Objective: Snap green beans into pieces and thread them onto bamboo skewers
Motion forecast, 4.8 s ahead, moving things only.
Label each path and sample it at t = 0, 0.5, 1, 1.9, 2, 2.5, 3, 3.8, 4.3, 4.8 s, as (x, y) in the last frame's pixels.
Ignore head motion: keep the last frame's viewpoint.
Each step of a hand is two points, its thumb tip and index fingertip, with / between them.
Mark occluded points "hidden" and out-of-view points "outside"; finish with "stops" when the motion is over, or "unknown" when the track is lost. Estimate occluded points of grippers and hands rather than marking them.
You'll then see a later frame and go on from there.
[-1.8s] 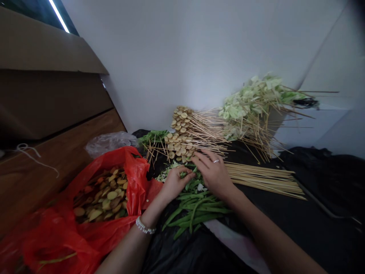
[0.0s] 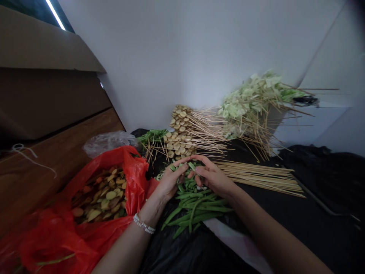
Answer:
green bean: (192, 167) (193, 175) hidden hidden hidden hidden hidden hidden hidden hidden
handful of green bean pieces: (180, 169) (182, 170) (184, 170) (172, 173) (170, 174) hidden hidden hidden hidden hidden
left hand: (190, 166)/(191, 159) (192, 168)/(190, 167) (195, 170)/(191, 170) (177, 161)/(176, 161) (177, 159)/(175, 161) (188, 164)/(187, 166) (192, 172)/(195, 173) (189, 170)/(190, 173) (191, 166)/(189, 174) (196, 174)/(195, 175)
right hand: (195, 168)/(192, 158) (194, 169)/(190, 160) (197, 167)/(195, 170) (197, 186)/(195, 188) (200, 177)/(197, 180) (204, 164)/(201, 166) (196, 173)/(197, 174) (197, 167)/(193, 168) (209, 153)/(212, 153) (199, 165)/(195, 162)

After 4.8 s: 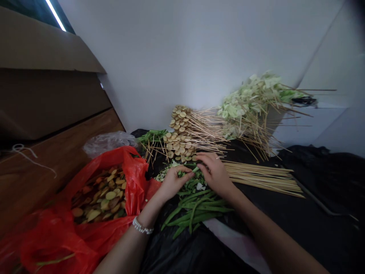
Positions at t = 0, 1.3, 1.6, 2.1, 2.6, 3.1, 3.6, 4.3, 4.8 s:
green bean: hidden hidden hidden hidden hidden (195, 166) (197, 161) (192, 171) (206, 174)
handful of green bean pieces: hidden (182, 189) (183, 171) (177, 180) (173, 177) (172, 182) hidden hidden hidden
left hand: (195, 174)/(195, 175) (193, 170)/(195, 169) (194, 171)/(191, 169) (184, 162)/(181, 165) (178, 163)/(179, 160) (183, 161)/(183, 162) (188, 163)/(188, 170) (190, 172)/(191, 175) (188, 164)/(183, 171)
right hand: (199, 165)/(195, 162) (192, 172)/(187, 158) (193, 171)/(190, 163) (199, 167)/(200, 171) (202, 192)/(200, 196) (205, 166)/(199, 166) (205, 163)/(199, 161) (195, 172)/(193, 174) (207, 153)/(203, 154)

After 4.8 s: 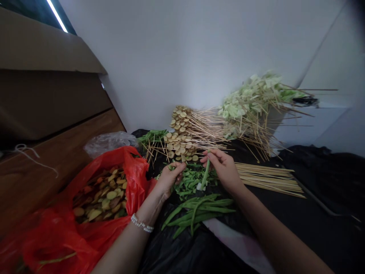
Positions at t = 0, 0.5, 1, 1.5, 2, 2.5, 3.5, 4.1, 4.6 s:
green bean: (206, 174) (204, 170) (191, 160) (192, 175) (195, 166) (191, 168) hidden hidden hidden
green bean: hidden hidden hidden hidden hidden hidden (205, 178) (201, 162) (200, 162)
handful of green bean pieces: hidden hidden hidden hidden (181, 179) (178, 180) (173, 182) hidden hidden
left hand: (188, 164)/(184, 171) (199, 181)/(201, 188) (179, 162)/(179, 166) (193, 168)/(191, 174) (188, 164)/(187, 169) (190, 166)/(189, 165) (182, 162)/(181, 163) (189, 165)/(187, 168) unknown
right hand: (207, 153)/(203, 154) (208, 152)/(206, 153) (206, 155)/(205, 156) (200, 159)/(203, 166) (200, 159)/(203, 164) (193, 168)/(195, 169) (198, 171)/(196, 172) (206, 163)/(203, 164) (205, 163)/(202, 164)

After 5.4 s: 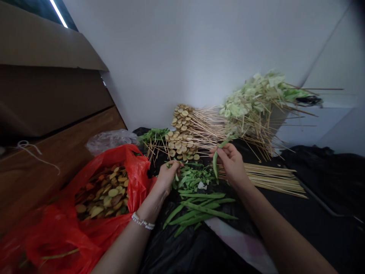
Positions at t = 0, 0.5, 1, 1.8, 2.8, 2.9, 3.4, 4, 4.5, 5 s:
green bean: (217, 153) (208, 157) (210, 171) (194, 169) (199, 174) (197, 169) (196, 177) (195, 174) (194, 168) (202, 176)
handful of green bean pieces: (176, 179) hidden hidden (182, 182) (180, 178) hidden hidden hidden (184, 178) (172, 171)
left hand: (183, 162)/(183, 167) (198, 171)/(198, 175) (197, 173)/(198, 176) (193, 166)/(192, 173) (190, 163)/(187, 165) (186, 160)/(185, 164) (200, 181)/(199, 184) (197, 172)/(196, 179) (192, 165)/(192, 172) (174, 154)/(176, 159)
right hand: (216, 148)/(218, 149) (208, 155)/(211, 153) (201, 170)/(199, 174) (196, 169)/(195, 176) (197, 177)/(192, 166) (198, 173)/(196, 176) (200, 179)/(201, 185) (197, 172)/(199, 180) (195, 165)/(195, 174) (197, 165)/(195, 169)

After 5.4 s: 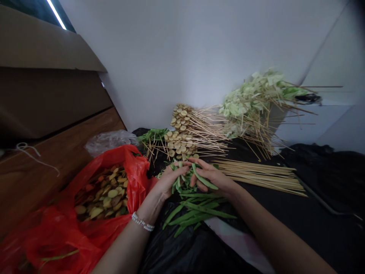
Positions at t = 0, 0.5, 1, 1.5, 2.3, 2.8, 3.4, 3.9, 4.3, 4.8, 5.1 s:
green bean: (203, 180) (193, 172) (183, 164) (189, 167) (189, 173) (190, 167) (197, 169) (195, 174) hidden hidden hidden
handful of green bean pieces: (176, 183) (179, 183) (170, 176) (176, 177) hidden hidden (174, 181) (181, 176) (182, 172) (169, 173) (169, 171)
left hand: (189, 167)/(189, 165) (193, 169)/(191, 168) (179, 159)/(174, 164) (185, 161)/(184, 161) (192, 175)/(192, 175) (186, 163)/(184, 166) (186, 164)/(186, 160) (195, 171)/(192, 169) (196, 172)/(193, 171) (171, 154)/(171, 158) (171, 155)/(171, 157)
right hand: (194, 169)/(188, 161) (195, 171)/(191, 161) (201, 162)/(202, 166) (195, 170)/(192, 173) (197, 174)/(195, 176) (195, 169)/(189, 167) (197, 165)/(193, 158) (197, 162)/(191, 162) (195, 166)/(195, 169) (204, 159)/(205, 164) (209, 161)/(208, 162)

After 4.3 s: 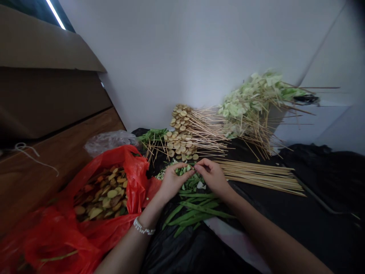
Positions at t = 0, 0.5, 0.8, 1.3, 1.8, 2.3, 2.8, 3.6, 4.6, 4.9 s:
green bean: hidden hidden hidden hidden (190, 182) (194, 170) (192, 172) (190, 166) (209, 158) (197, 165)
handful of green bean pieces: (182, 172) (169, 173) (169, 171) (180, 171) hidden hidden hidden hidden hidden hidden
left hand: (196, 172)/(193, 171) (170, 154)/(171, 158) (171, 155)/(171, 157) (186, 170)/(188, 169) (185, 164)/(190, 168) (188, 170)/(192, 169) (190, 175)/(194, 175) (187, 166)/(186, 169) (195, 173)/(196, 176) (191, 170)/(194, 171)
right hand: (195, 166)/(194, 169) (204, 159)/(205, 164) (208, 161)/(208, 162) (197, 192)/(198, 193) (198, 182)/(197, 187) (198, 173)/(196, 173) (196, 175)/(196, 176) (193, 170)/(189, 167) (215, 149)/(216, 147) (204, 161)/(200, 151)

